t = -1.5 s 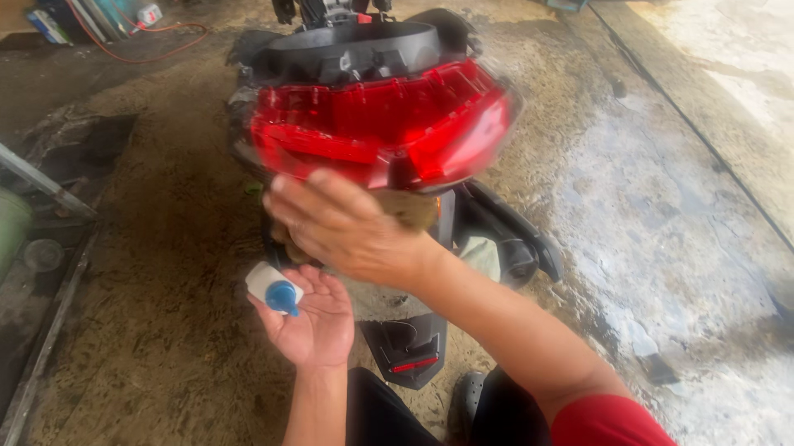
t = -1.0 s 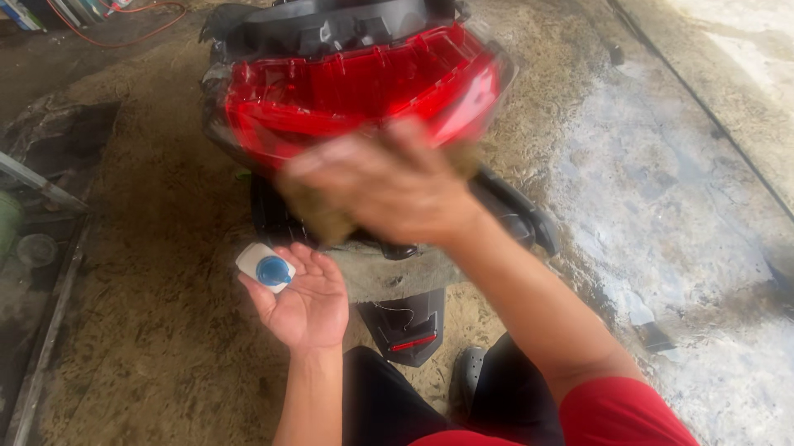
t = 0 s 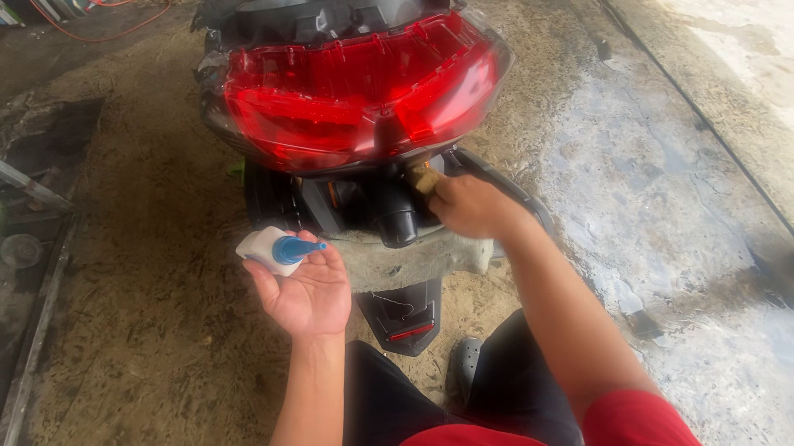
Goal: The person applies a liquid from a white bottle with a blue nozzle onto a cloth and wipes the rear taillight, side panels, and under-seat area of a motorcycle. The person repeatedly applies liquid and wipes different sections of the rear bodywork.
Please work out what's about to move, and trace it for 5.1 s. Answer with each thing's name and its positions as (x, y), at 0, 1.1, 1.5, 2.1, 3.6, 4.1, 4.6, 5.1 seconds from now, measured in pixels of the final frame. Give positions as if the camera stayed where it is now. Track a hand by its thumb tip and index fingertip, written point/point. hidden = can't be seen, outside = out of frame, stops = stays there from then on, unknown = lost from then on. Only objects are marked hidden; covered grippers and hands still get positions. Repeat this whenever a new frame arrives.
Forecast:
white bottle with blue nozzle: (274, 249) (284, 246) (274, 247) (263, 249) (262, 244) (263, 250) (256, 250) (255, 248)
brown cloth: (427, 178) (441, 195) (549, 186) (442, 182) (444, 284) (441, 287) (439, 290) (438, 212)
left hand: (244, 263)/(273, 236) (248, 262)/(268, 227) (239, 262)/(267, 225) (226, 265)/(249, 224) (226, 261)/(255, 223) (225, 266)/(254, 228) (218, 267)/(245, 228) (217, 262)/(246, 223)
right hand: (433, 205)/(440, 205) (454, 186)/(439, 181) (542, 190)/(555, 163) (447, 196)/(449, 172) (424, 295)/(434, 270) (429, 249)/(437, 219) (426, 299)/(428, 289) (459, 227)/(451, 214)

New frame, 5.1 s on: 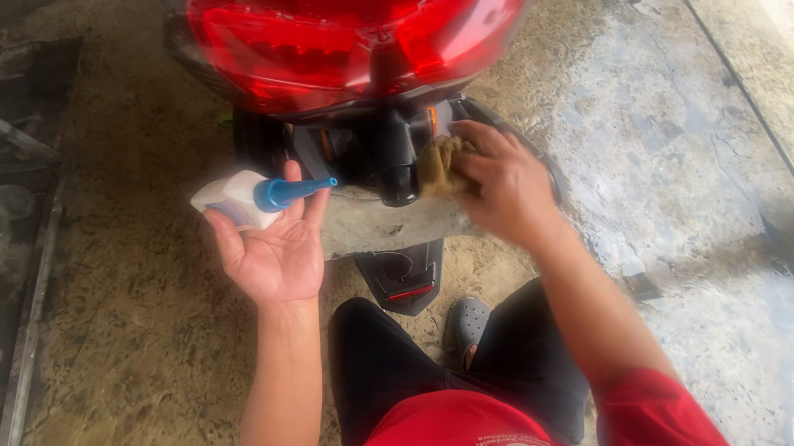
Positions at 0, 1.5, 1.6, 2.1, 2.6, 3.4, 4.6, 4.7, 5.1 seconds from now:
white bottle with blue nozzle: (246, 199) (258, 206) (265, 222) (321, 273) (307, 275) (294, 199) (307, 203) (308, 203) (303, 208)
brown cloth: (443, 166) (418, 263) (424, 260) (447, 260) (421, 264) (372, 290) (444, 265) (433, 261) (465, 136)
left hand: (204, 213)/(234, 173) (221, 222)/(250, 185) (228, 236)/(252, 211) (317, 286)/(303, 260) (284, 291)/(286, 264) (268, 225)/(281, 189) (281, 228)/(284, 192) stops
right hand: (465, 183)/(457, 168) (430, 261)/(431, 254) (426, 267)/(426, 262) (448, 267)/(449, 250) (442, 276)/(431, 260) (375, 298)/(362, 256) (444, 283)/(463, 240) (440, 265)/(454, 229) (423, 204)/(426, 184)

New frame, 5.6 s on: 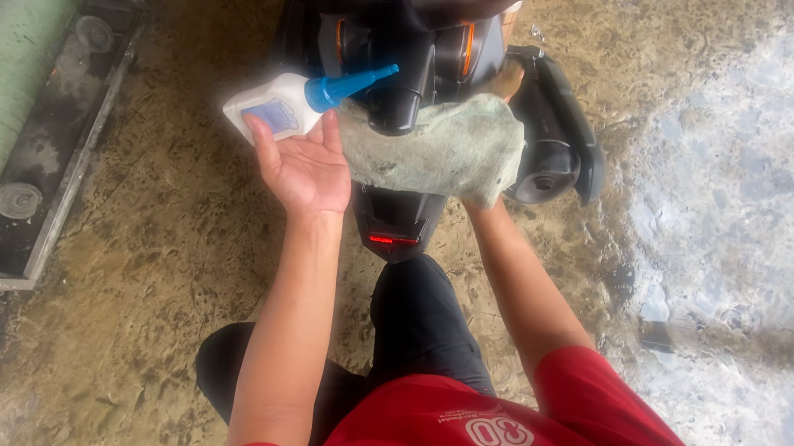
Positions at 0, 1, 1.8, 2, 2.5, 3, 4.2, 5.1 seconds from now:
white bottle with blue nozzle: (285, 105) (282, 104) (255, 101) (269, 74) (261, 71) (267, 66) (243, 38) (256, 46)
brown cloth: (502, 82) (441, 220) (440, 183) (416, 55) (440, 20) (369, 22) (339, 14) (384, 46)
left hand: (248, 122)/(271, 90) (243, 118)/(269, 81) (213, 115)/(252, 79) (221, 89)/(259, 53) (222, 84)/(258, 53) (218, 76)/(271, 44) (201, 56)/(242, 14) (218, 71)/(250, 35)
right hand: (451, 144)/(457, 123) (444, 228)/(460, 214) (461, 177)/(466, 151) (426, 64)/(402, 25) (351, 93)/(368, 31) (375, 124)/(391, 56) (300, 65)/(297, 41) (445, 53)/(436, 12)

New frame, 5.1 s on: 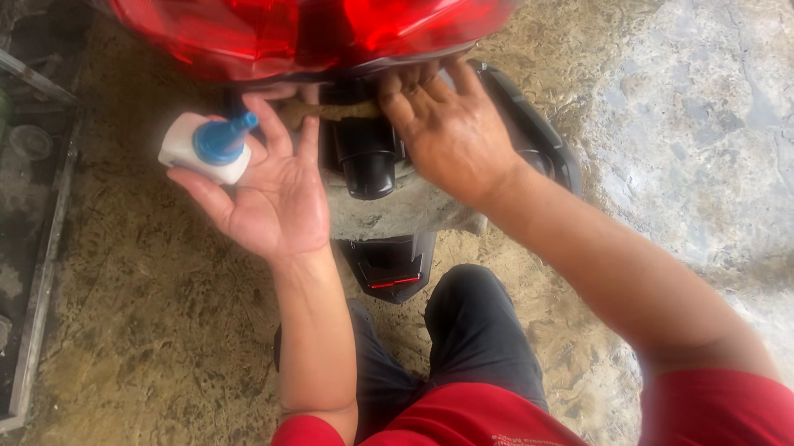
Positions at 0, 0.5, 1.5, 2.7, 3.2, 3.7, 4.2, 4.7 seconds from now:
white bottle with blue nozzle: (207, 146) (200, 156) (221, 159) (222, 175) (240, 174) (214, 207) (223, 207) (260, 268)
brown cloth: (341, 113) (376, 93) (583, 83) (395, 103) (477, 102) (382, 179) (293, 178) (384, 157)
left hand: (172, 182)/(199, 138) (169, 190)/(188, 147) (181, 188)/(210, 148) (178, 203)/(200, 163) (189, 192)/(220, 159) (165, 214)/(213, 190) (180, 217)/(254, 158) (182, 230)/(264, 230)
right hand: (405, 105)/(388, 70) (450, 80)/(450, 63) (634, 67)/(616, 79) (412, 126)/(407, 102) (524, 102)/(540, 87) (450, 167)/(460, 150) (346, 148)/(352, 142) (440, 88)/(416, 76)

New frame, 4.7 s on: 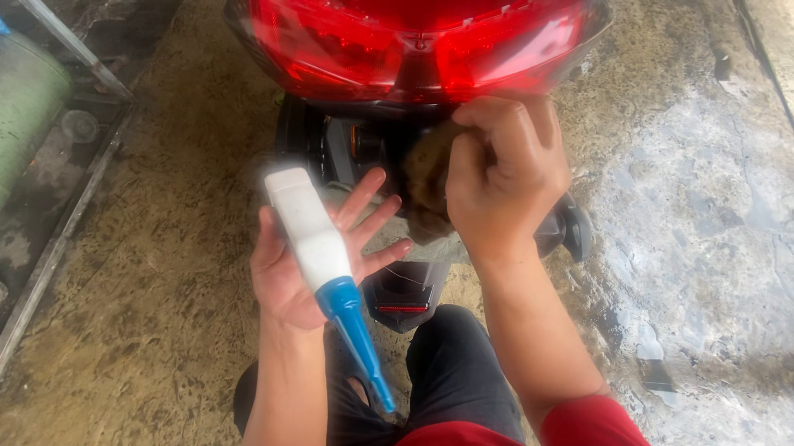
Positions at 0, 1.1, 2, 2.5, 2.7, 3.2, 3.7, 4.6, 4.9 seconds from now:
white bottle with blue nozzle: (316, 250) (324, 212) (297, 164) (310, 175) (290, 175) (287, 180) (281, 169) (256, 177) (253, 175)
brown cloth: (432, 176) (399, 184) (420, 184) (410, 140) (407, 141) (407, 139) (387, 144) (370, 146) (399, 144)
left hand: (262, 210)/(328, 218) (267, 189)/(305, 169) (250, 165)/(295, 129) (258, 176)/(304, 133) (243, 179)/(289, 137) (236, 182)/(281, 143) (237, 181)/(285, 143) (212, 189)/(264, 148) (211, 189)/(257, 154)
right hand: (482, 131)/(467, 119) (415, 149)/(441, 162) (467, 139)/(463, 138) (417, 200)/(416, 157) (377, 168)/(400, 127) (382, 178)/(396, 140) (378, 169)/(381, 128) (370, 174)/(406, 127) (431, 133)/(443, 116)

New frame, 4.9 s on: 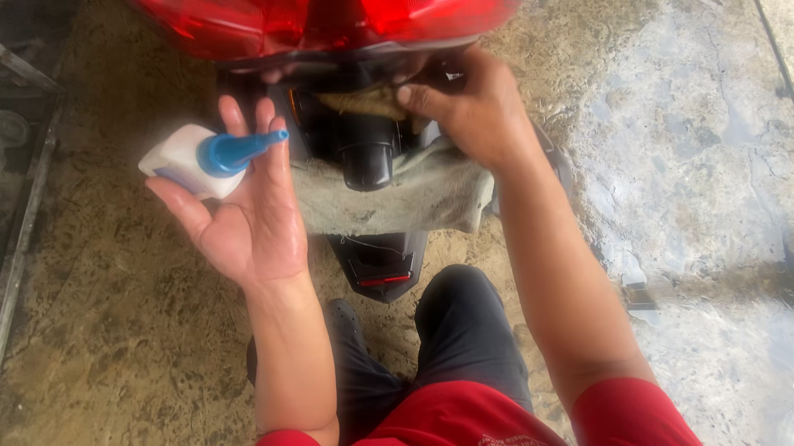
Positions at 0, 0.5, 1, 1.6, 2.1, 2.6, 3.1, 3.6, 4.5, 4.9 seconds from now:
white bottle with blue nozzle: (201, 160) (193, 170) (235, 162) (243, 168) (249, 165) (291, 193) (466, 208) (489, 218) (506, 239) (458, 219)
brown cloth: (372, 104) (483, 131) (471, 63) (442, 95) (523, 92) (536, 154) (518, 177) (631, 249) (568, 238) (560, 161)
left hand: (151, 183)/(200, 134) (150, 200)/(213, 131) (185, 182)/(237, 130) (192, 189)/(235, 130) (199, 183)/(250, 139) (225, 210)/(276, 171) (412, 199)/(451, 169) (451, 213)/(476, 190) (485, 240)/(493, 222) (422, 223)/(446, 194)
right hand: (409, 87)/(420, 64) (542, 112)/(535, 103) (483, 67)/(491, 47) (442, 132)/(444, 130) (571, 109)/(570, 102) (476, 187)/(478, 164) (477, 213)/(482, 197) (612, 272)/(589, 257) (635, 228)/(594, 232) (579, 158)/(588, 141)

